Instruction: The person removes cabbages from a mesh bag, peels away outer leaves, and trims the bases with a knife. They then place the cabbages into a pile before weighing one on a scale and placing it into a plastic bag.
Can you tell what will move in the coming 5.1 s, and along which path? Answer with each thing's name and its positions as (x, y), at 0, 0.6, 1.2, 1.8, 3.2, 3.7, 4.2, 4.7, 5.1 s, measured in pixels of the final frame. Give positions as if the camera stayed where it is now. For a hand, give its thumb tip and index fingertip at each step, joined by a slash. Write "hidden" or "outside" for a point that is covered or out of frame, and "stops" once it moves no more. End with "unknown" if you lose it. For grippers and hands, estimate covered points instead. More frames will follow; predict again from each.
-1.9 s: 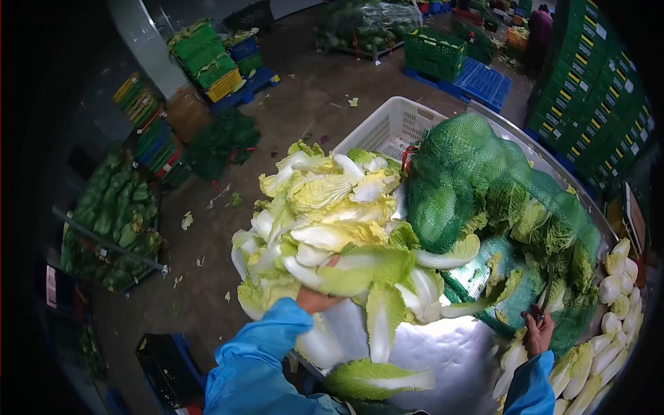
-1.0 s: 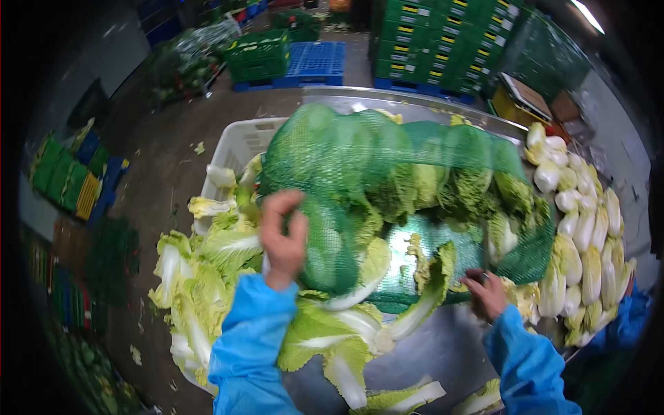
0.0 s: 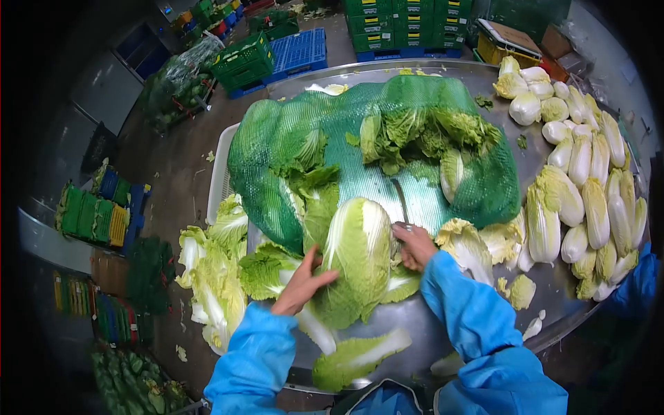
curved knife: (403, 207) (441, 278) (414, 319) (407, 311) (383, 283) (345, 295) (389, 310) (419, 274) (431, 283)
large napa cabbage: (356, 259) (370, 329) (389, 316) (390, 305) (365, 327) (353, 348) (335, 368) (388, 360) (394, 349)
left hand: (338, 273)/(321, 249) (339, 348)/(335, 303) (388, 352)/(385, 305) (382, 338)/(378, 290) (332, 340)/(297, 319) (369, 359)/(322, 329) (307, 378)/(305, 353) (364, 377)/(390, 362) (382, 372)/(383, 335)
right hand: (394, 231)/(394, 232) (436, 311)/(443, 302) (420, 344)/(428, 336) (413, 337)/(420, 329) (380, 325)/(386, 298) (341, 315)/(343, 287) (384, 332)/(385, 326) (442, 306)/(411, 309) (415, 321)/(418, 314)

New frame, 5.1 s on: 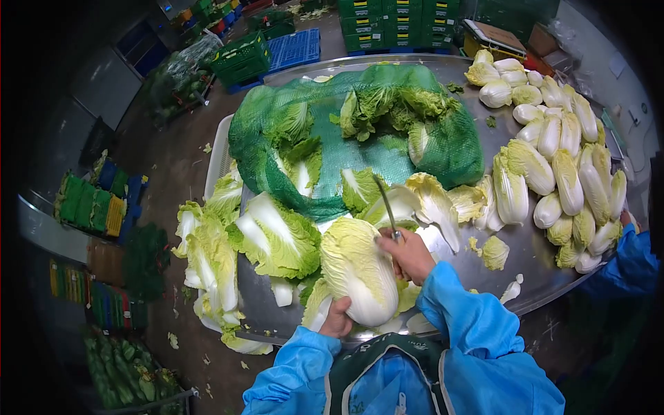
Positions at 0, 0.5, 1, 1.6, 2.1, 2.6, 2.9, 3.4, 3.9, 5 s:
curved knife: (389, 211) (447, 216) (481, 212) (419, 220) (443, 238) (478, 251) (510, 242) (629, 193) (600, 133) (494, 142)
green mesh bag: (353, 135) (353, 135) (353, 135) (353, 135) (353, 135) (353, 135) (353, 135) (353, 135) (353, 135) (367, 141)
large napa cabbage: (359, 270) (340, 257) (371, 218) (373, 214) (387, 208) (390, 218) (462, 211) (613, 158) (584, 117) (584, 117)
heap of outer cabbage leaves: hidden hidden hidden (347, 276) (347, 276) (347, 276) (347, 276) (347, 276) (363, 254) (277, 233)
left hand: (351, 299)/(354, 274) (316, 273)/(343, 251) (373, 238)/(370, 226) (406, 263)/(362, 229) (378, 249)/(396, 224) (374, 241)/(411, 225) (471, 242)/(473, 223) (473, 248)/(466, 227) (436, 279)/(433, 245) (449, 140)/(436, 127)
right hand: (376, 242)/(382, 244) (428, 242)/(429, 242) (443, 247)/(453, 235) (414, 253)/(414, 228) (433, 245)/(434, 233) (464, 257)/(462, 247) (509, 252)/(489, 253) (626, 182)/(618, 188) (584, 139)/(583, 142) (478, 152)/(473, 147)

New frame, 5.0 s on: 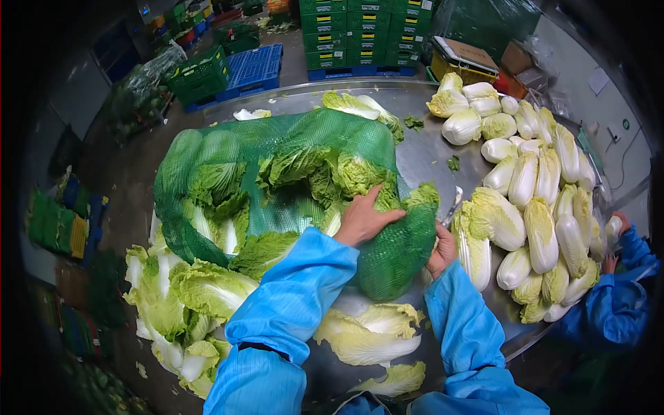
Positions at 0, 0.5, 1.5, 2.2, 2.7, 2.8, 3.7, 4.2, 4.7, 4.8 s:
curved knife: (452, 210) (443, 199) (423, 291) (331, 334) (321, 330) (321, 327) (317, 320) (323, 326) (309, 349) (307, 341)
green mesh bag: (301, 197) (294, 199) (289, 209) stops
napa cabbage: (348, 218) (356, 245) (290, 354) (291, 341) (287, 336) (286, 336) (279, 341) (266, 369) (263, 369) (270, 367)
left hand: (391, 212)/(377, 190) (312, 260)/(299, 240) (266, 367)/(263, 354) (293, 366)/(278, 336) (290, 361)/(276, 334) (290, 359)/(276, 333) (281, 364)/(257, 340) (255, 376)/(243, 352) (237, 388)/(252, 370) (246, 396)/(257, 371)
right hand: (431, 222)/(425, 216) (421, 222)/(419, 217) (411, 311)/(418, 304) (341, 355)/(349, 350) (336, 357)/(342, 351) (337, 352)/(342, 345) (314, 336)/(311, 336) (323, 331)/(326, 324) (299, 379)/(306, 363) (289, 376)/(299, 355)

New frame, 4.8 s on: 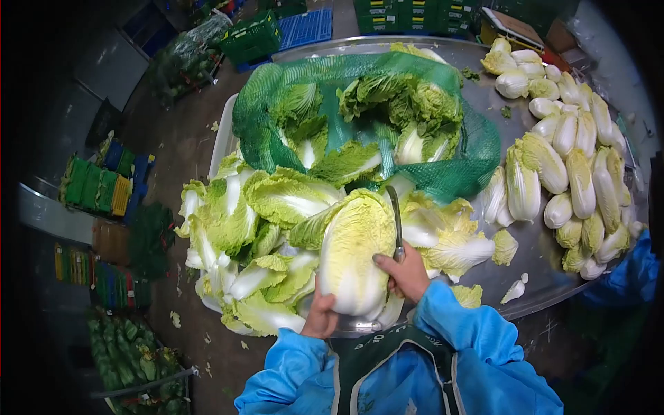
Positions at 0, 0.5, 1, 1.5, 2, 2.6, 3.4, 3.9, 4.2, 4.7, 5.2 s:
curved knife: (397, 223) (447, 213) (383, 218) (399, 190) (418, 197) (447, 212) (409, 229) (407, 214) (436, 227) (462, 245) (573, 289)
napa cabbage: (356, 254) (355, 246) (357, 239) (380, 265) (368, 269) (358, 258) (377, 269) (354, 249) (330, 238) (401, 231) (547, 273)
left hand: (323, 291)/(334, 269) (343, 273)/(353, 255) (363, 267)/(336, 249) (337, 277)/(379, 256) (380, 311)/(361, 264) (316, 267)/(344, 243) (376, 296)/(356, 246) (349, 277)/(335, 235) (293, 243)/(325, 227) (381, 235)/(405, 223) (502, 263)/(507, 239)
right hand: (378, 258)/(383, 246) (423, 223)/(434, 207) (393, 240)/(401, 219) (407, 221)/(396, 219) (393, 232)/(399, 230) (429, 242)/(434, 226) (395, 242)/(397, 223) (395, 248)/(399, 239) (425, 253)/(433, 248) (437, 281)/(450, 244) (563, 297)/(557, 294)

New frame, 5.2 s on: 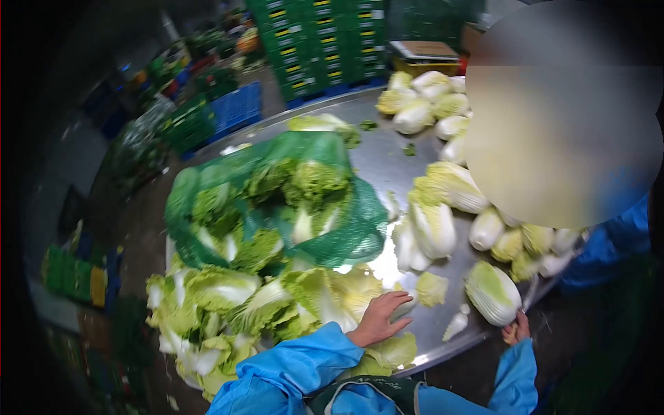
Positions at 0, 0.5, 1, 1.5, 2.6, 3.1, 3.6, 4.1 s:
curved knife: (529, 298) (466, 257) (355, 205) (301, 266) (313, 320) (320, 316) (283, 295) (254, 318)
napa cabbage: (314, 216) (316, 213) (322, 216) (271, 312) (290, 328) (286, 324) (267, 335) (260, 354)
left hand: (405, 314)/(404, 291) (322, 226)/(295, 210) (321, 216)/(304, 217) (302, 359)/(282, 332) (300, 351)/(274, 309) (292, 345)/(270, 303) (289, 359)/(242, 323) (239, 355)/(239, 348)
right hand: (520, 310)/(511, 309) (459, 257)/(463, 249) (341, 217)/(348, 213) (308, 288)/(300, 283) (326, 344)/(334, 340) (327, 334)/(330, 327) (286, 325)/(285, 315) (257, 350)/(262, 333)

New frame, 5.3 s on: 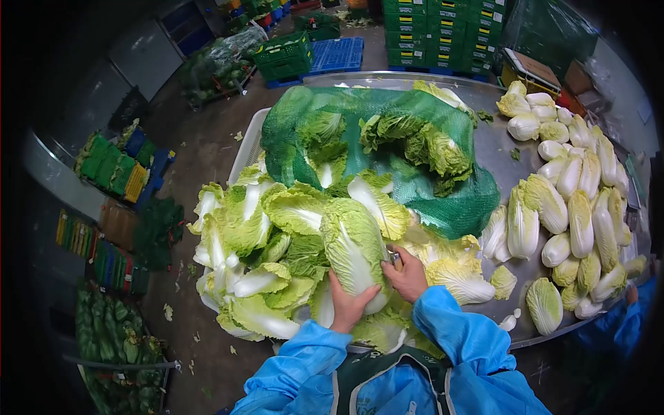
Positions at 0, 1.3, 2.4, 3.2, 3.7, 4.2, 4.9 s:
curved knife: (391, 253) (404, 231) (463, 223) (386, 265) (410, 212) (400, 235) (432, 226)
napa cabbage: (355, 252) (373, 275) (367, 294) (362, 268) (376, 260) (368, 251) (359, 266)
left hand: (378, 289)/(347, 261) (363, 292)/(364, 272) (332, 285)/(378, 276) (361, 280)/(356, 265) (347, 284)/(366, 267) (368, 275)/(368, 260) (339, 278)/(358, 267)
right hand: (383, 264)/(389, 247) (394, 260)/(394, 260) (444, 221)/(442, 227) (380, 267)/(384, 255) (396, 238)/(395, 238) (392, 266)/(404, 248) (416, 253)/(419, 260)

